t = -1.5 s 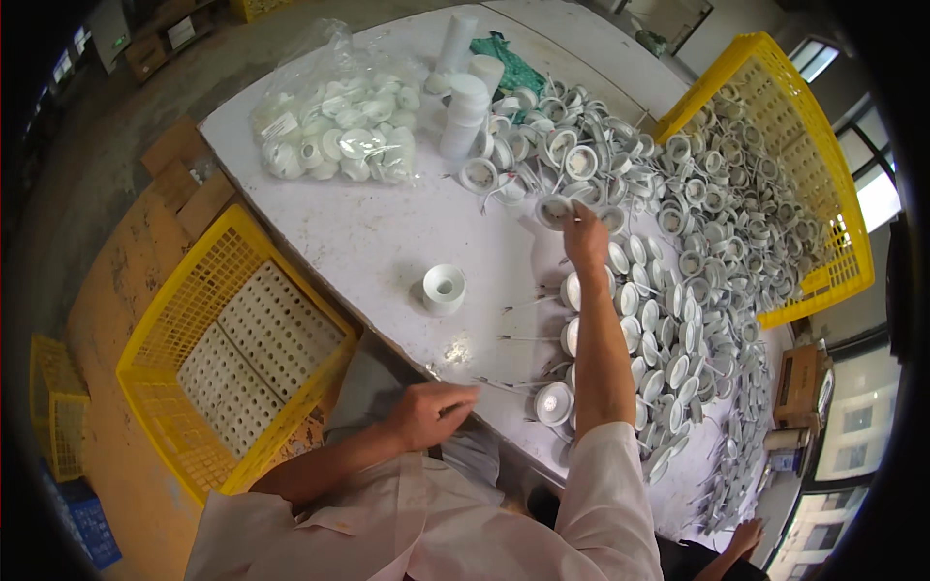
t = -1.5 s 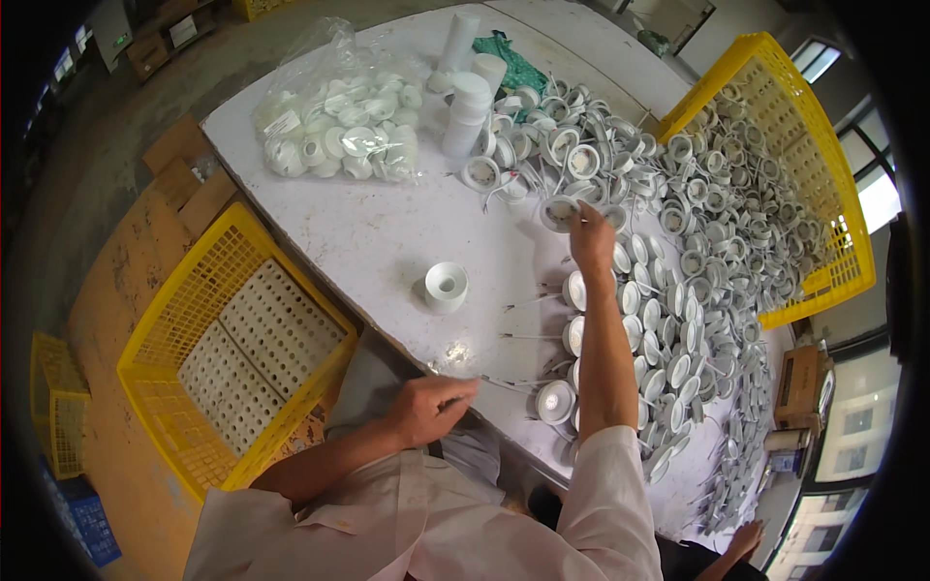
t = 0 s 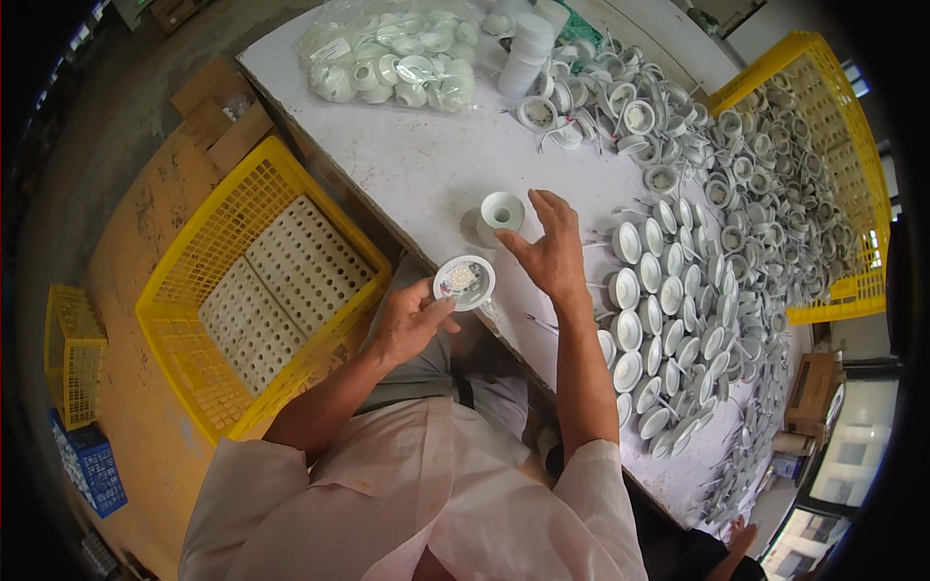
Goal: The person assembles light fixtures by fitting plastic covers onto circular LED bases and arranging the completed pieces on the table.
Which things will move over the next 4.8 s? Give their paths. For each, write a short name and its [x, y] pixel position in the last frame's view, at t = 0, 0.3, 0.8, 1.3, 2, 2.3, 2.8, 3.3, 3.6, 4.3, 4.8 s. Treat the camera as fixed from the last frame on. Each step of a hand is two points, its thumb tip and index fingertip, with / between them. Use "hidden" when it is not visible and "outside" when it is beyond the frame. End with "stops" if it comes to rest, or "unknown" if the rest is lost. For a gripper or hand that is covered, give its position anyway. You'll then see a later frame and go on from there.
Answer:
round white LED base with wire: [465, 282] [455, 275] [460, 275] [477, 269] [495, 292] [496, 296] [514, 302] [580, 299] [589, 304] stops
white conical plastic cover: [501, 212] [499, 212] [507, 212] [497, 273] [493, 293] [493, 296] [512, 302] [578, 299] [587, 304] stops
left hand: [453, 300]/[456, 295] [445, 300]/[447, 281] [451, 296]/[451, 288] [465, 286]/[467, 282] [472, 299]/[477, 289] [474, 302]/[478, 293] [492, 312]/[494, 302] [561, 296]/[558, 287] [576, 298]/[569, 293] stops
right hand: [502, 237]/[533, 197] [490, 233]/[522, 191] [503, 222]/[527, 193] [494, 298]/[513, 252] [504, 294]/[508, 277] [504, 296]/[509, 284] [520, 303]/[526, 293] [645, 361]/[662, 345] [655, 382]/[669, 369] [657, 388]/[672, 375] [664, 382]/[679, 367]

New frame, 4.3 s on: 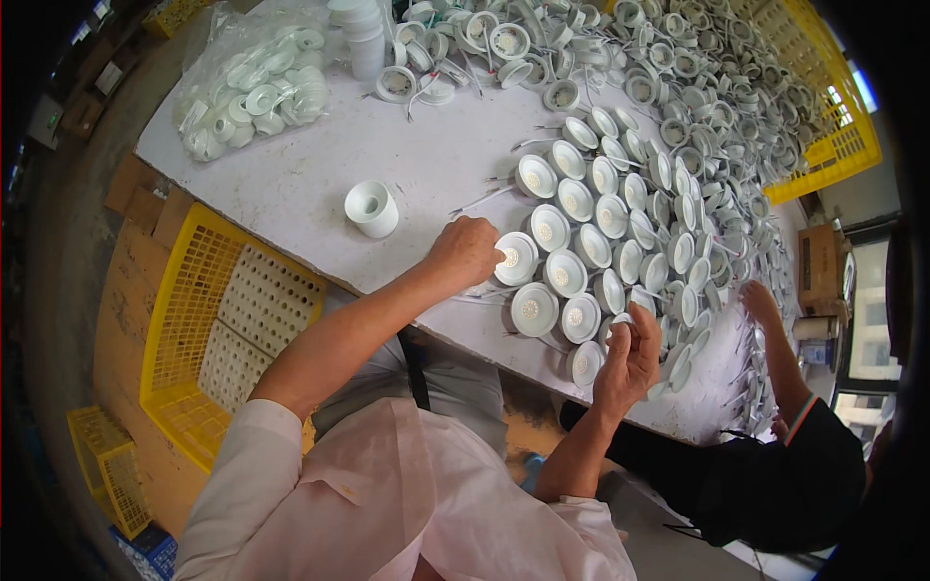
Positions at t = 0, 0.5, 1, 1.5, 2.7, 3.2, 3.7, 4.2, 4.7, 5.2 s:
round white LED base with wire: [561, 96] [561, 96] [561, 96] [557, 102] [511, 278] [475, 275] [367, 287] [370, 281] [362, 269] [367, 259]
white conical plastic cover: [368, 202] [368, 202] [368, 202] [368, 202] [368, 202] [368, 202] [368, 202] [372, 198] [376, 197] [366, 263]
left hand: [498, 255]/[486, 253] [500, 261]/[492, 248] [505, 261]/[488, 252] [460, 287]/[462, 276] [497, 333]/[497, 274] [461, 310]/[465, 280] [360, 305]/[368, 294] [363, 305]/[369, 295] [353, 292]/[361, 286] [359, 283]/[369, 273]
right hand: [617, 329]/[632, 308] [621, 321]/[635, 298] [600, 125]/[608, 119] [570, 100]/[578, 106] [542, 271]/[541, 237] [487, 285]/[489, 240] [386, 224]/[402, 175] [374, 225]/[384, 172] [374, 217]/[389, 174] [381, 291]/[372, 230]

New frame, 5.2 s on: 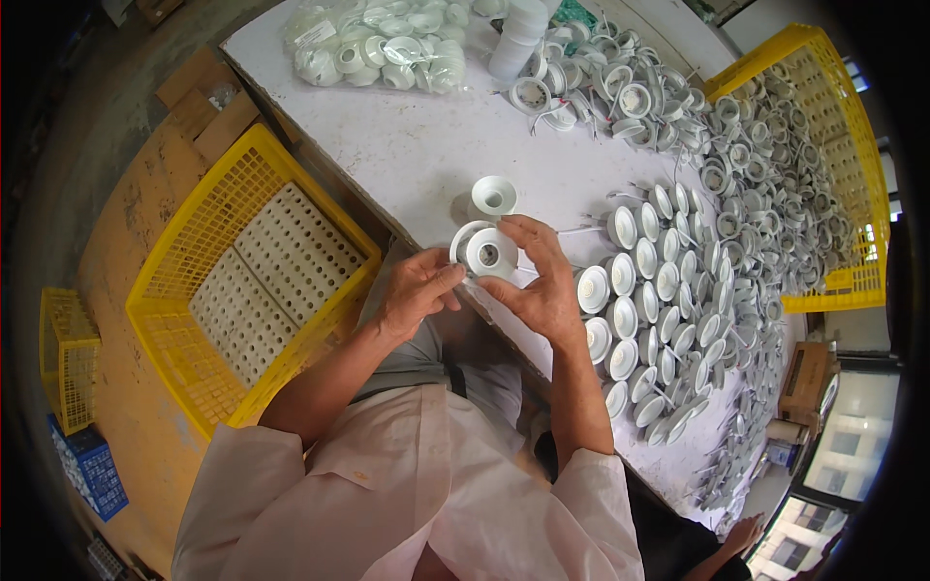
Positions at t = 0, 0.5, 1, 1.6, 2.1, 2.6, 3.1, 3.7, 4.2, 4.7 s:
round white LED base with wire: [474, 248] [484, 262] [485, 269] [501, 274] [558, 256] [587, 243] [598, 247] stops
round white LED base with wire: hidden hidden hidden hidden hidden hidden hidden [596, 111] [609, 133] [610, 258]
white conical plastic cover: [491, 254] [482, 262] [484, 269] [499, 274] [556, 256] [587, 243] [599, 247] stops
left hand: [458, 268]/[462, 261] [468, 274]/[467, 266] [466, 277]/[471, 264] [483, 280]/[486, 275] [536, 259]/[527, 255] [576, 241]/[558, 241] [588, 250]/[568, 248] [566, 303]/[572, 278] [552, 306]/[559, 284] [589, 270]/[592, 269]
right hand: [484, 284]/[503, 226] [505, 271]/[513, 241] [496, 268]/[504, 256] [515, 276]/[522, 266] [597, 304]/[613, 288] [657, 377]/[672, 364] [676, 354]/[688, 339] [593, 121]/[602, 112] [615, 152]/[618, 151] [618, 297]/[622, 288]

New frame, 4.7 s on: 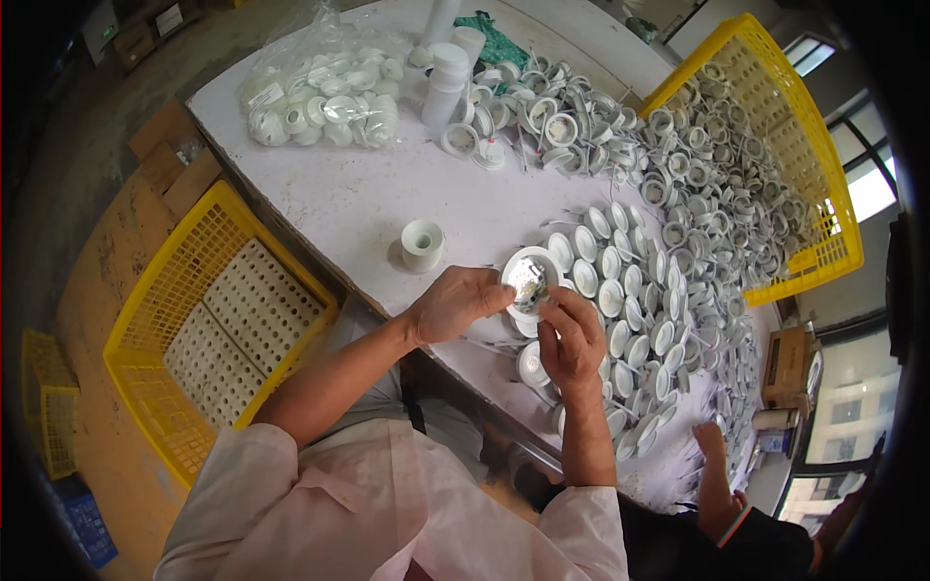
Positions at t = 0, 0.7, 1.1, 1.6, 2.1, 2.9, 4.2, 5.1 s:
round white LED base with wire: [530, 280] [473, 305] [413, 294] [379, 282] [387, 283] [408, 290] [431, 307] [494, 336]
white conical plastic cover: [421, 238] [421, 238] [421, 238] [424, 239] [426, 235] [406, 291] [430, 307] [494, 336]
left hand: [508, 294]/[517, 294] [458, 329]/[457, 308] [407, 317]/[409, 300] [378, 307]/[384, 291] [382, 307]/[389, 293] [397, 307]/[404, 305] [414, 321]/[418, 315] [478, 327]/[482, 320]
right hand: [545, 316]/[544, 307] [481, 305]/[484, 300] [431, 292]/[437, 283] [417, 261]/[442, 218] [419, 252]/[440, 218] [403, 324]/[417, 264] [447, 309]/[453, 301] [574, 363]/[585, 352]

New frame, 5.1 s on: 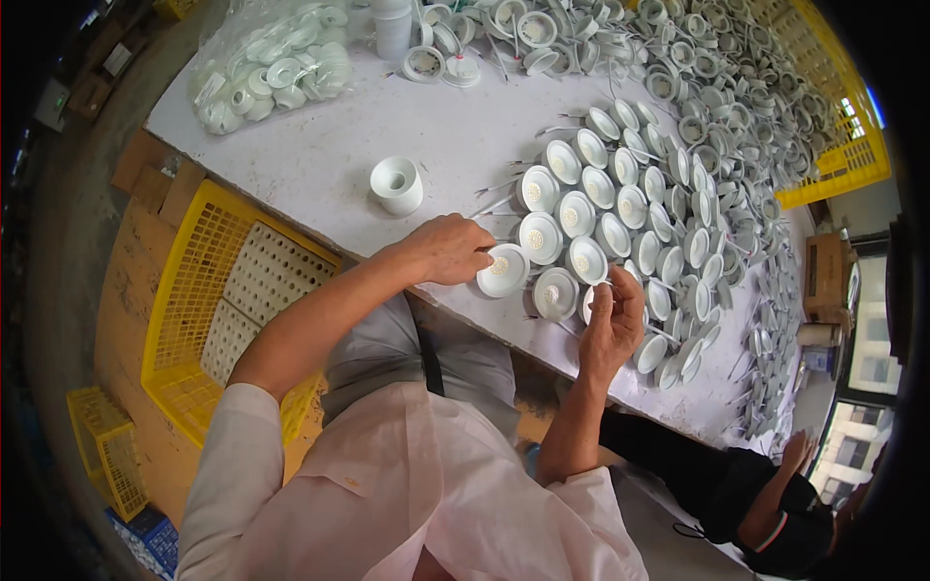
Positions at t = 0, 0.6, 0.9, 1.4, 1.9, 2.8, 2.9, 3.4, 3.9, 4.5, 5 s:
round white LED base with wire: [462, 70] [462, 70] [462, 70] [465, 74] [485, 78] [476, 247] [472, 248] [468, 262] [368, 246] [367, 239] [383, 229]
white conical plastic cover: [394, 179] [394, 179] [394, 179] [394, 179] [394, 179] [394, 179] [394, 179] [394, 179] [394, 179] [399, 175] [385, 234]
left hand: [484, 262]/[489, 253] [497, 262]/[500, 251] [484, 257]/[487, 239] [409, 280]/[415, 272] [441, 212]/[461, 211] [408, 235]/[462, 241] [426, 264]/[455, 265] [443, 279]/[451, 265] [354, 268]/[367, 259] [354, 260]/[368, 252] [370, 255]/[388, 250]
right hand: [599, 289]/[610, 274] [610, 282]/[621, 263] [589, 243]/[599, 225] [479, 61]/[492, 61] [545, 86]/[533, 93] [477, 320]/[476, 307] [487, 316]/[492, 294] [476, 263]/[478, 239] [424, 215]/[442, 181] [401, 201]/[413, 148] [400, 267]/[395, 202]

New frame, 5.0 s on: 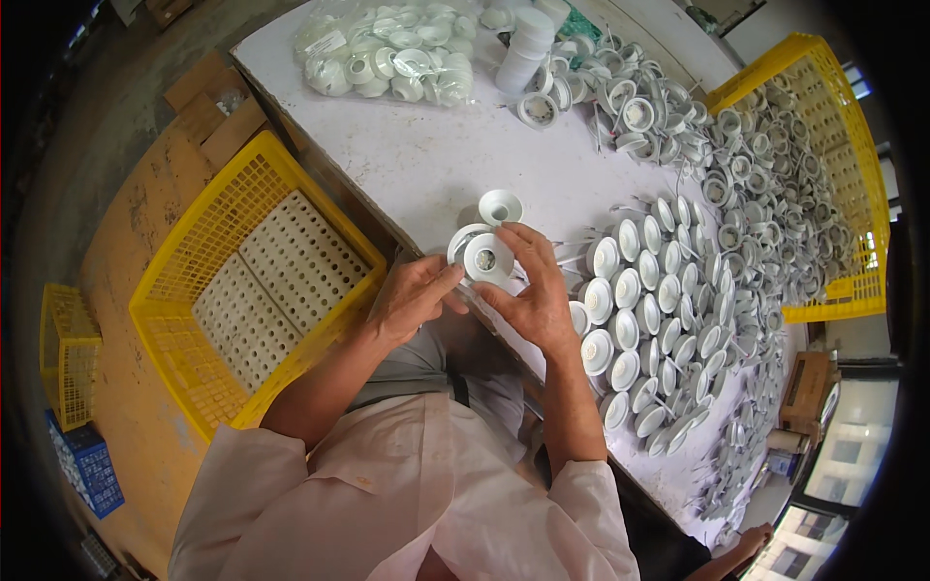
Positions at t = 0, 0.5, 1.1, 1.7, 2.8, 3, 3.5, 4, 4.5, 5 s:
round white LED base with wire: [472, 250] [486, 266] [493, 273] [524, 267] [564, 270] [563, 270] [571, 268] [571, 268] [571, 268] hidden
round white LED base with wire: hidden hidden [634, 144] [634, 144] [634, 144] [634, 144] [627, 145] [631, 175] [666, 211] [584, 259]
white conical plastic cover: [487, 259] [485, 266] [492, 273] [523, 267] [564, 270] [564, 270] [571, 268] [571, 268] [571, 268] hidden
left hand: [456, 270]/[467, 270] [469, 278]/[473, 271] [476, 279]/[478, 278] [502, 280]/[505, 268] [553, 262]/[541, 259] [554, 265]/[539, 260] [551, 306]/[560, 266] [548, 312]/[559, 283] [594, 271]/[598, 229] [568, 294]/[564, 272]
right hand: [482, 291]/[501, 232] [498, 271]/[506, 248] [508, 274]/[513, 263] [579, 287]/[589, 271] [670, 333]/[679, 317] [672, 250]/[681, 236] [612, 152]/[644, 135] [622, 179]/[656, 152] [640, 232]/[697, 197] [591, 291]/[646, 240]

